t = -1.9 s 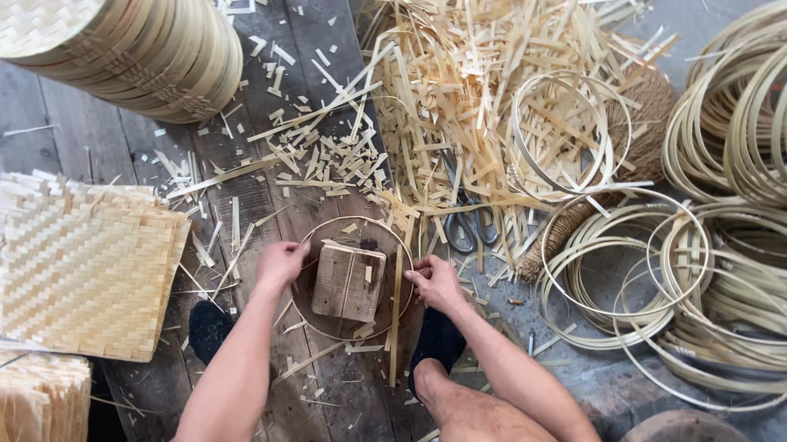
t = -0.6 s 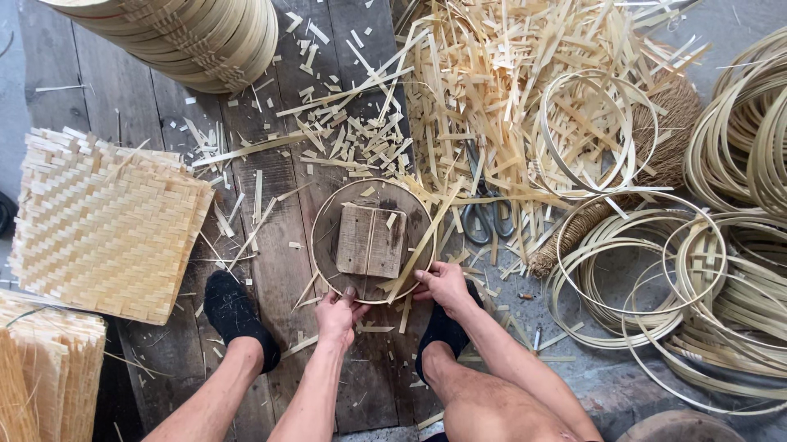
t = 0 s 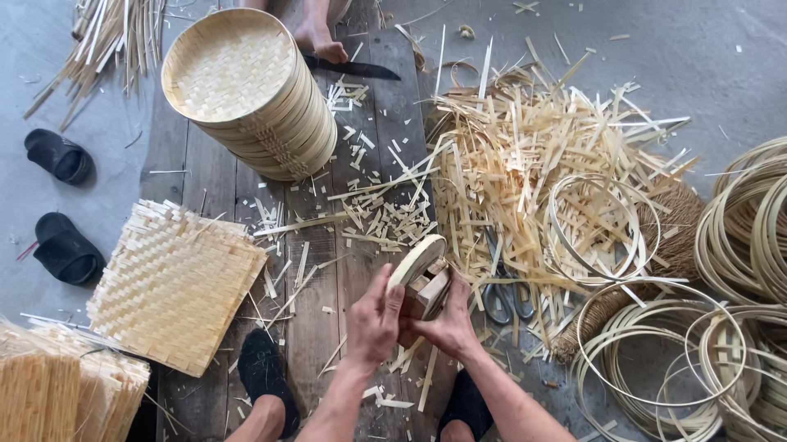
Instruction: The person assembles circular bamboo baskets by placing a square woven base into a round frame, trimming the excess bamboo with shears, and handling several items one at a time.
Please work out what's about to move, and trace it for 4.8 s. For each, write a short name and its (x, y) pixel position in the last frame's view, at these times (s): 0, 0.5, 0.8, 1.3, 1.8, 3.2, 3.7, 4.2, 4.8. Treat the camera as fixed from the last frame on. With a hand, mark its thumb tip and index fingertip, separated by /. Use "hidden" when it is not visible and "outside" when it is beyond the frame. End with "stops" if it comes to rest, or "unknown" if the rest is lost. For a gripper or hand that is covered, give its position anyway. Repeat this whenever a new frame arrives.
round woven bamboo basket: (412, 264) (376, 284) (310, 265) (387, 295) (392, 275) (227, 44) (234, 52) stops
round wooden mold with block handle: (425, 289) (435, 315) (409, 296) (455, 303) (391, 285) (391, 285) (391, 285) (391, 285) hidden
square woven bamboo mat: (177, 286) (177, 286) (177, 286) (177, 286) (177, 286) (177, 286) (185, 269) (182, 266) (381, 294)
left hand: (395, 289)/(386, 268) (344, 266)/(344, 253) (232, 244)/(249, 247) (336, 257)/(338, 256) (426, 332)/(433, 311) (262, 126)/(239, 89) (240, 317)/(206, 297) (223, 304)/(220, 297) (362, 350)/(377, 334)
right hand: (399, 322)/(454, 263) (463, 339)/(469, 293) (445, 314)/(429, 304) (470, 335)/(458, 335) (467, 350)/(469, 335) (469, 346)/(471, 336) (432, 334)/(428, 351) (436, 336)/(428, 344) (480, 297)/(457, 298)

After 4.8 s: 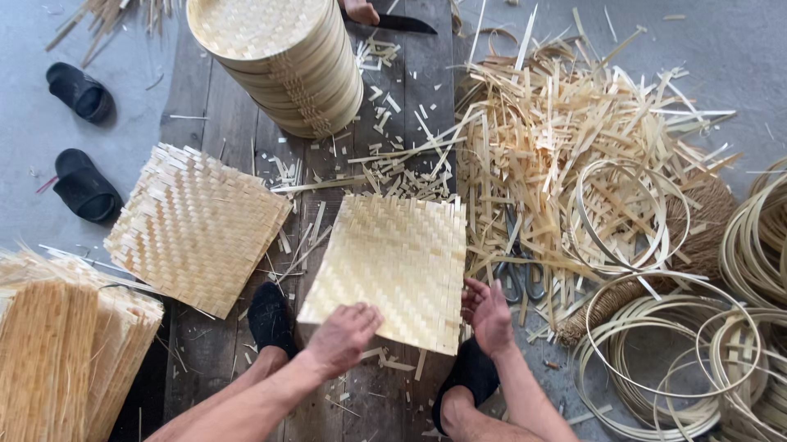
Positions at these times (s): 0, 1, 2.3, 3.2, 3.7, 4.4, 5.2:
square woven bamboo mat: (391, 270) (398, 266) (416, 261) stops
thin bamboo hoop: (622, 214) (622, 214) (696, 164) outside (462, 348) (429, 292) (418, 251)
left hand: (365, 326)/(381, 312) (344, 274)/(335, 268) (453, 345)/(441, 331) (422, 291)/(423, 366) (382, 267)/(405, 286) (327, 228)/(321, 261) (335, 239)/(345, 228)
right hand: (487, 283)/(463, 283) (452, 281)/(459, 279) (655, 243)/(650, 231) (439, 362)/(447, 359) (503, 266)/(500, 246) (546, 245)/(543, 279) (495, 249)/(496, 240)

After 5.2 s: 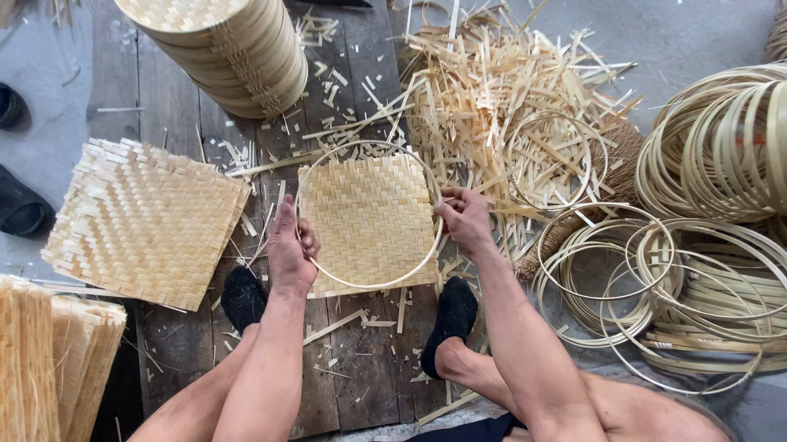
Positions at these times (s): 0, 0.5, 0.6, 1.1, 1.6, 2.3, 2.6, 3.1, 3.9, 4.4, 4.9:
square woven bamboo mat: (368, 223) (368, 223) (368, 223) (368, 223) (368, 223) (374, 211) (376, 223) (374, 222) (374, 230) (373, 239) (374, 244)
thin bamboo hoop: (369, 215) (372, 234) (371, 234) (374, 232) (376, 233) (381, 228) (382, 237) (380, 236) (375, 242) (374, 249) (374, 253)
left hand: (286, 210)/(295, 200) (318, 244)/(314, 227) (316, 242)/(313, 225) (320, 241)/(315, 232) (321, 241)/(319, 229) (366, 191)/(360, 174) (368, 190)/(368, 186) (367, 187)/(366, 185) (369, 190)/(367, 199) (373, 192)/(359, 206) (343, 199)/(335, 218)
right hand: (437, 203)/(438, 196) (424, 223)/(429, 213) (425, 222)/(428, 215) (426, 221)/(431, 215) (430, 224)/(433, 219) (370, 288)/(358, 239) (375, 283)/(359, 250) (371, 295)/(359, 250) (380, 188)/(381, 188) (406, 193)/(407, 216) (406, 192)/(407, 212)

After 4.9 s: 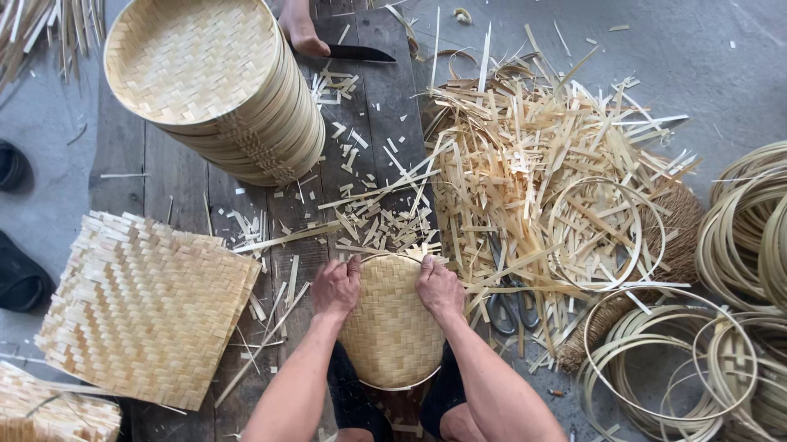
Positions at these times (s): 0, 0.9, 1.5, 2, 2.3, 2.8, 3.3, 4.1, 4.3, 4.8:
round wooden mold with block handle: hidden (418, 322) (370, 350) (391, 318) (394, 312) (403, 320) (395, 318) (392, 325) stops
square woven bamboo mat: (391, 319) (418, 336) (368, 358) (391, 326) (394, 315) (403, 320) (394, 320) (391, 326) stops
thin bamboo hoop: (391, 322) (418, 336) (368, 358) (391, 326) (394, 315) (403, 320) (395, 320) (391, 326) stops
metal shears: (509, 300) (509, 300) (488, 296) (514, 347) (507, 340) (478, 310) (472, 300) (475, 304) (457, 304) (453, 297)
left hand: (357, 259)/(348, 275) (393, 348)/(392, 347) (403, 368)/(337, 324) (419, 345)/(386, 287) (417, 344)/(399, 286) (433, 342)/(388, 289) (426, 342)/(397, 286) (404, 366)/(417, 307) (401, 369)/(421, 312) (425, 337)/(383, 288)
right hand: (427, 255)/(427, 272) (551, 298)/(560, 305) (486, 316)/(507, 298) (495, 356)/(508, 371) (491, 348)/(496, 357) (478, 322)/(495, 302) (483, 303)/(490, 301) (478, 301)/(490, 293) (464, 301)/(477, 291) (462, 301)/(472, 284)

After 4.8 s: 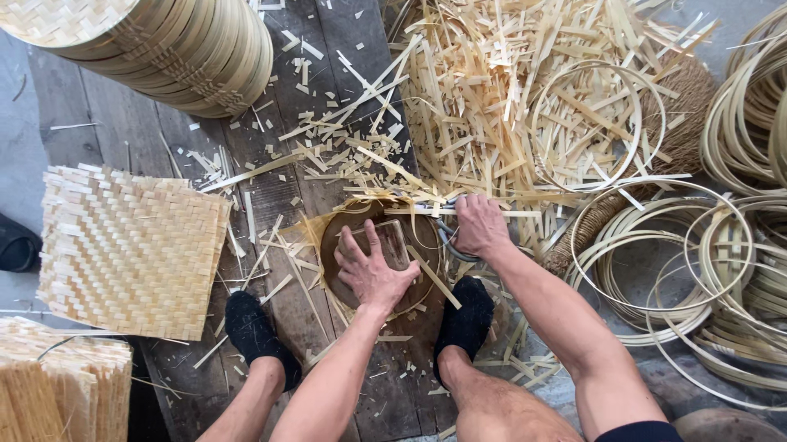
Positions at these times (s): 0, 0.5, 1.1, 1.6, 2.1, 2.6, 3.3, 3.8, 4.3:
metal shears: (448, 223) (448, 233) (464, 235) (457, 230) (446, 227) (450, 227) (457, 227) (462, 222) (450, 225)
left hand: (417, 267)/(366, 219) (408, 288)/(383, 224) (405, 252)/(346, 218) (413, 273)/(376, 220) (403, 296)/(398, 234) (417, 256)/(359, 218) (405, 293)/(395, 226) (407, 273)/(354, 219) (393, 297)/(386, 222)
right hand: (458, 227)/(469, 209) (465, 225)/(470, 219) (462, 235)/(483, 220) (465, 232)/(482, 229) (454, 235)/(473, 219) (454, 217)/(453, 203) (482, 227)/(478, 219) (469, 222)/(479, 204) (467, 224)/(470, 213)

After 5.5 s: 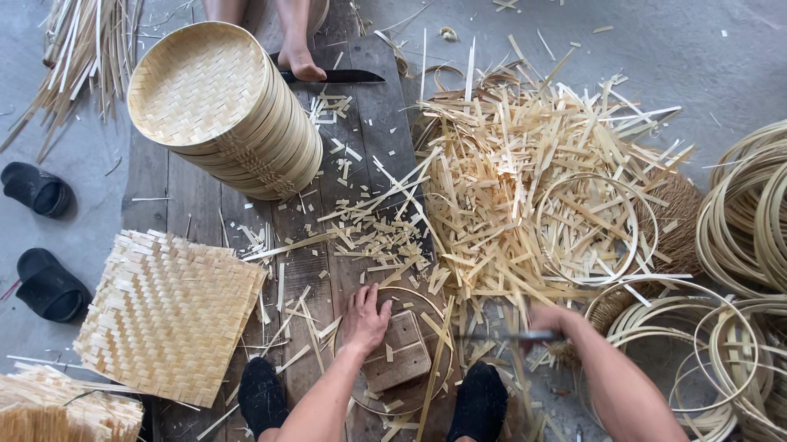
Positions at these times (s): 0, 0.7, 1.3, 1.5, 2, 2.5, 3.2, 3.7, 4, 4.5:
round wooden mold with block handle: (393, 350) (393, 350) (393, 350) (397, 353) (397, 338) (395, 338) (387, 318) (423, 307) (421, 315) (420, 320)
square woven bamboo mat: (393, 351) (393, 351) (393, 351) (397, 353) (398, 342) (395, 341) (382, 322) (405, 297) (402, 303) (299, 307)
thin bamboo hoop: (393, 351) (393, 351) (393, 351) (397, 353) (398, 342) (395, 341) (382, 322) (405, 297) (402, 303) (299, 307)
metal shears: (523, 336) (491, 292) stops
left hand: (390, 303)/(374, 285) (415, 292)/(409, 288) (381, 287)/(371, 278) (349, 323)/(345, 321) (336, 331)/(340, 331) (354, 359)/(358, 360) (360, 359)/(350, 342) (394, 328)/(382, 305) (378, 312)/(374, 288) (229, 295)/(244, 307)
right hand: (517, 346)/(524, 344) (454, 329)/(457, 323) (449, 336)/(460, 331) (449, 340)/(457, 334) (457, 333)/(454, 328) (450, 332)/(449, 329) (432, 338)/(462, 304) (416, 329)/(459, 294) (407, 342)/(458, 290) (457, 323)/(430, 315)

